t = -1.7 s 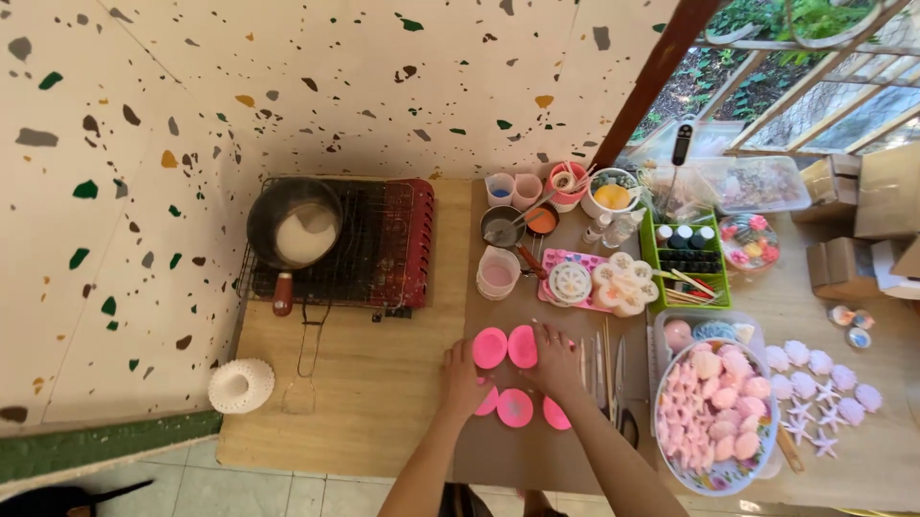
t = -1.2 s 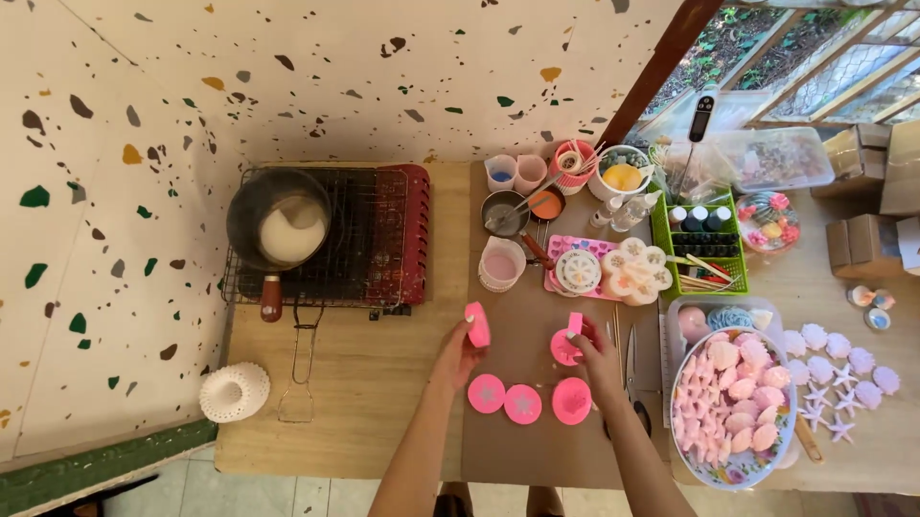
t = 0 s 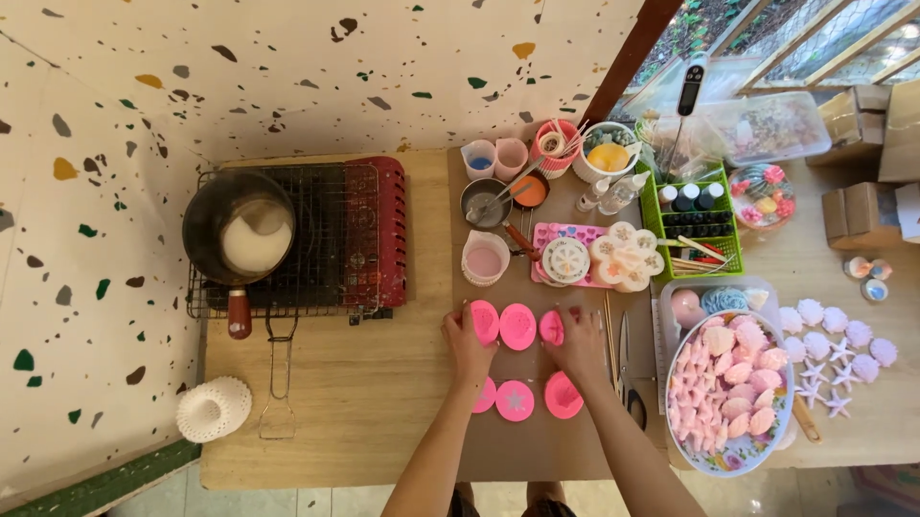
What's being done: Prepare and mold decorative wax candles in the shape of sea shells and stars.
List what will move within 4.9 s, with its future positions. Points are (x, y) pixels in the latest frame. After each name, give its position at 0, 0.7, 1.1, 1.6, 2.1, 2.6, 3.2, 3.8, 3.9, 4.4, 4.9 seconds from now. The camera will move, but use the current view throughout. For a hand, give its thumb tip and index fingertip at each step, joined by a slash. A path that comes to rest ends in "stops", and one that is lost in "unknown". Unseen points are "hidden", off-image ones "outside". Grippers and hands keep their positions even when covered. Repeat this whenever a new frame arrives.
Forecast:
pink oval shell mold: (483, 322) (477, 322) (477, 322) (477, 322) (477, 322) (477, 322) (477, 322) (469, 332) (467, 334) (481, 352) (475, 354)
pink oval shell mold: (517, 326) (517, 326) (517, 326) (517, 326) (517, 326) (517, 326) (517, 326) (521, 344) (520, 343) (514, 351) (514, 351)
pink oval shell mold: (562, 395) (553, 389) (580, 316) (552, 329) (553, 328) (553, 328) (553, 328) (551, 342) stops
pink round starfish mold: (552, 329) (561, 324) (581, 398) (576, 402) (567, 395) (558, 398) (548, 403) (554, 414) stops
pink round starfish mold: (515, 401) (515, 401) (515, 401) (515, 401) (509, 399) (504, 403) (497, 408) (502, 416) (502, 416) (502, 416) (517, 423)
pale lilac wax starfish: (515, 401) (515, 401) (515, 401) (515, 401) (511, 398) (506, 402) (498, 408) (502, 416) (502, 416) (502, 416) (517, 424)
left hand: (496, 344)/(468, 300) (554, 352)/(557, 304) (578, 416)/(582, 366) (572, 423)/(577, 375) (462, 421)/(456, 412) (464, 393)/(459, 380) (477, 396)/(469, 379) (518, 355)/(515, 319) (517, 356)/(513, 322) (486, 364)/(473, 344) (521, 424)/(496, 397)
right hand: (547, 345)/(558, 306) (548, 401)/(566, 361) (570, 335)/(591, 291) (550, 354)/(549, 304) (513, 425)/(516, 376) (564, 404)/(583, 400) (554, 400)/(572, 399) (549, 328)/(553, 318) (548, 329)/(551, 320) (565, 365)/(568, 354) (580, 402)/(576, 400)

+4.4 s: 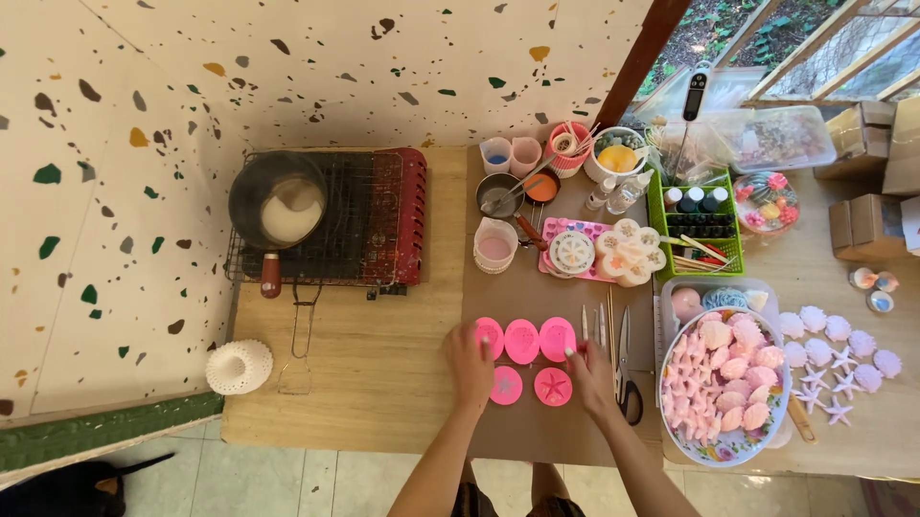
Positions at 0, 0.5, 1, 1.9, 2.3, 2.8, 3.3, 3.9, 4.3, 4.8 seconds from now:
pink round starfish mold: hidden hidden hidden (501, 404) hidden hidden hidden (459, 401) (483, 431) (483, 431)
pink round starfish mold: (505, 385) (517, 401) (523, 396) (530, 381) (518, 394) (507, 384) (507, 384) (507, 384) (512, 399) (543, 423)
pale lilac wax starfish: (505, 385) (517, 401) (523, 396) hidden hidden hidden (510, 384) (510, 384) (514, 399) (543, 421)
black saucepan with wooden handle: (277, 201) (277, 201) (277, 201) (273, 212) (265, 199) (262, 200) stops
left hand: (492, 345)/(481, 325) (522, 407)/(500, 380) (510, 397)/(504, 375) (255, 286)/(276, 291) (240, 263)/(257, 271) (259, 278)/(272, 284) (232, 357)/(242, 348) (293, 364)/(301, 373) (401, 365)/(401, 355) (520, 400)/(529, 407)
right hand: (567, 353)/(571, 345) (580, 391)/(577, 391) (578, 383)/(584, 378) (516, 402)/(505, 374) (466, 399)/(469, 361) (400, 304)/(402, 297) (402, 287)/(389, 289) (459, 411)/(466, 382) (509, 419)/(529, 371) (560, 441)/(577, 401)

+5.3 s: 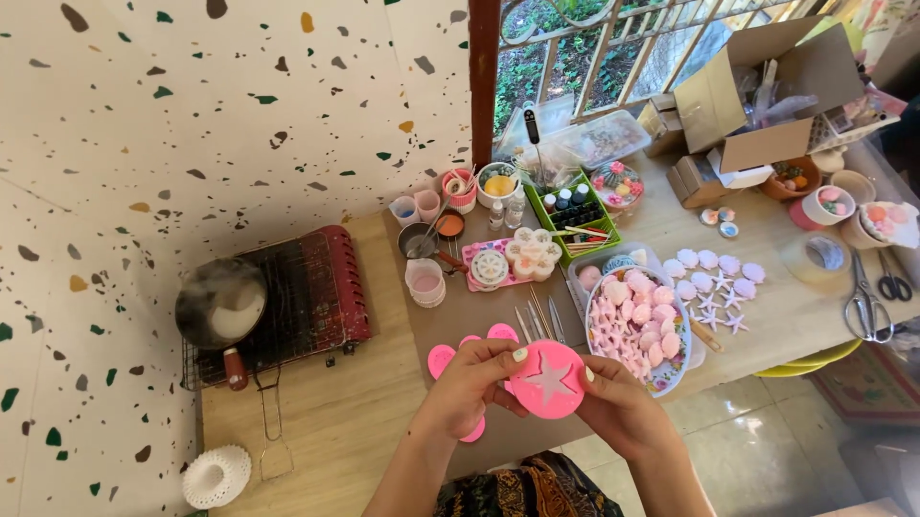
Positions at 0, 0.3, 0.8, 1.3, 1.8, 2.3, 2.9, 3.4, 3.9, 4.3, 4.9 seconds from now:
pink round starfish mold: (548, 379) (558, 351) (564, 370) (560, 373) (565, 363) (560, 376) (553, 397) (549, 411) (586, 360) (501, 376) (475, 409)
pale lilac wax starfish: (549, 381) (558, 352) (563, 371) (559, 372) (565, 363) (557, 377) (549, 395) (548, 393) (720, 306) (730, 320) hidden
left hand: (518, 350)/(531, 362) (543, 370)/(539, 341) (533, 367)/(541, 354) (526, 353)/(543, 336) (547, 372)/(527, 318) (527, 370)/(530, 333) (521, 376)/(541, 354) (528, 393)/(532, 361) (559, 359)/(555, 348) (480, 388)/(474, 384) (464, 417)/(453, 416)
right hand: (587, 371)/(558, 365) (593, 366)/(577, 355) (602, 348)/(573, 349) (599, 377)/(574, 357) (583, 378)/(587, 334) (580, 381)/(587, 345) (573, 414)/(580, 359) (571, 406)/(566, 388) (736, 306)/(731, 305) (745, 317)/(741, 321) (759, 311)/(757, 313)

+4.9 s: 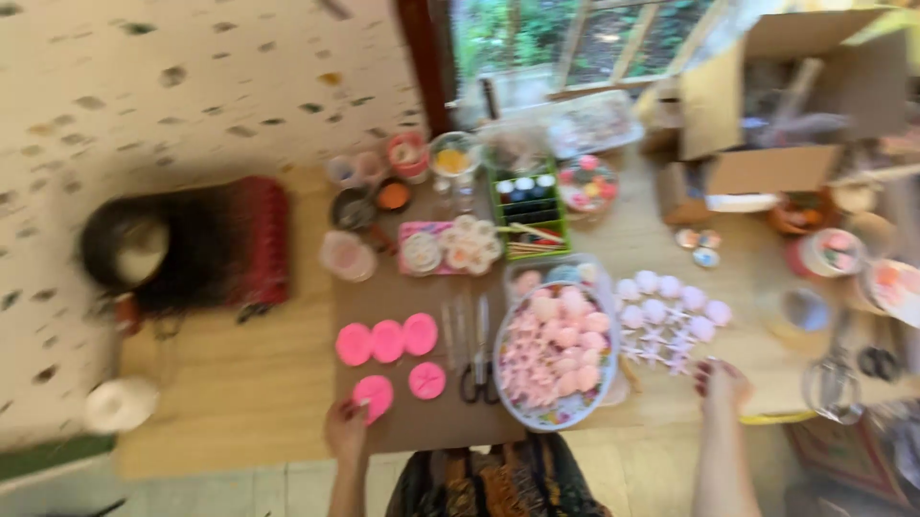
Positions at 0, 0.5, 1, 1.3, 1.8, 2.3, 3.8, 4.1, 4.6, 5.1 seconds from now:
pink round starfish mold: (370, 417) (370, 417) (358, 400) (339, 378) (431, 368) (448, 388) (451, 382) (453, 388) (461, 382) (491, 395)
pink round starfish mold: (371, 398) (398, 386) (382, 385) stops
pale lilac wax starfish: hidden hidden hidden (332, 381) (420, 372) (438, 393) (441, 391) (444, 398) (446, 400) (515, 382)
left hand: (364, 401)/(355, 397) (393, 374)/(393, 364) (364, 419)/(347, 382) (352, 390)/(308, 358) (384, 368)/(394, 352) (399, 363)/(419, 368) (409, 358)/(424, 334) (414, 357)/(425, 329) (434, 364)/(441, 345) (474, 372)/(479, 369)
right hand: (709, 357)/(706, 358) (685, 320)/(684, 316) (615, 336)/(615, 330) (443, 359)/(444, 357) (449, 369)/(445, 365) (477, 399)/(463, 386) (443, 428)/(480, 369) (432, 438)/(447, 388) (465, 408)/(470, 389) (533, 393)/(534, 376)

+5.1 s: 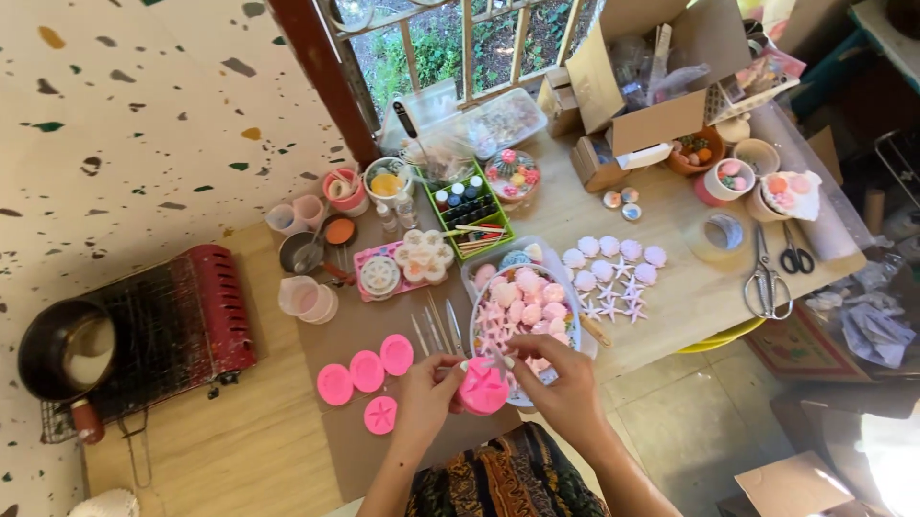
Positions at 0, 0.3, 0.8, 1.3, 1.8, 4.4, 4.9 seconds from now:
pink round starfish mold: (483, 385) (497, 366) (429, 377) (312, 463) (342, 435) (325, 430) (325, 430)
pale lilac wax starfish: (499, 359) (615, 294) (597, 318) hidden hidden hidden hidden
left hand: (461, 365)/(465, 364) (470, 355)/(475, 349) (399, 382)/(402, 375) (300, 474)/(298, 468) (325, 438)/(325, 428) (306, 312)/(295, 298) (277, 305)/(272, 296)
right hand: (517, 364)/(514, 348) (626, 296)/(622, 289) (605, 309)/(602, 308) (615, 295)/(615, 297) (622, 303)/(616, 307) unknown

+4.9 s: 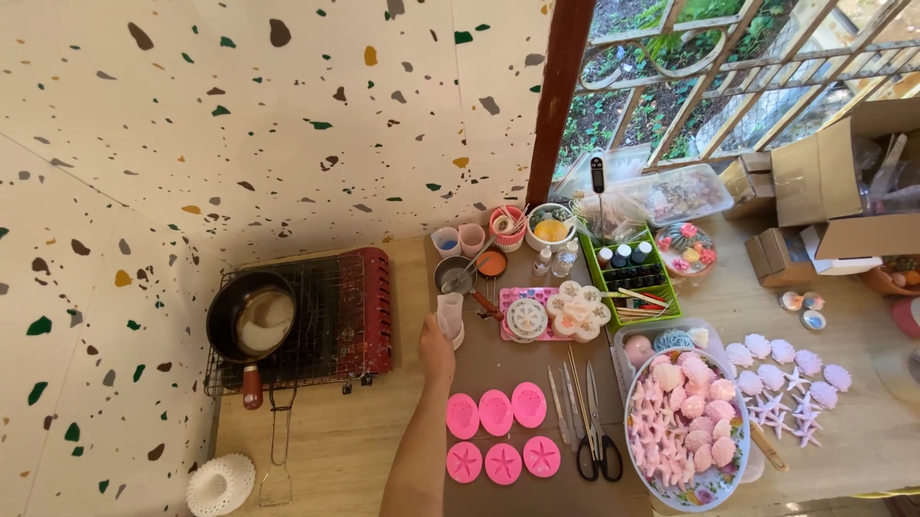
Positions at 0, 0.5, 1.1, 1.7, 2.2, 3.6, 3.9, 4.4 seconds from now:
translucent silicone pouring cup: (450, 317) (503, 338) (686, 486) outside outside (726, 474) (730, 479) (734, 478)
left hand: (439, 327)/(437, 317) (497, 348)/(482, 341) (662, 490)/(688, 398) outside/(736, 428) (739, 508)/(767, 415) (655, 400)/(691, 408) (661, 401)/(695, 407) (660, 396)/(696, 401)

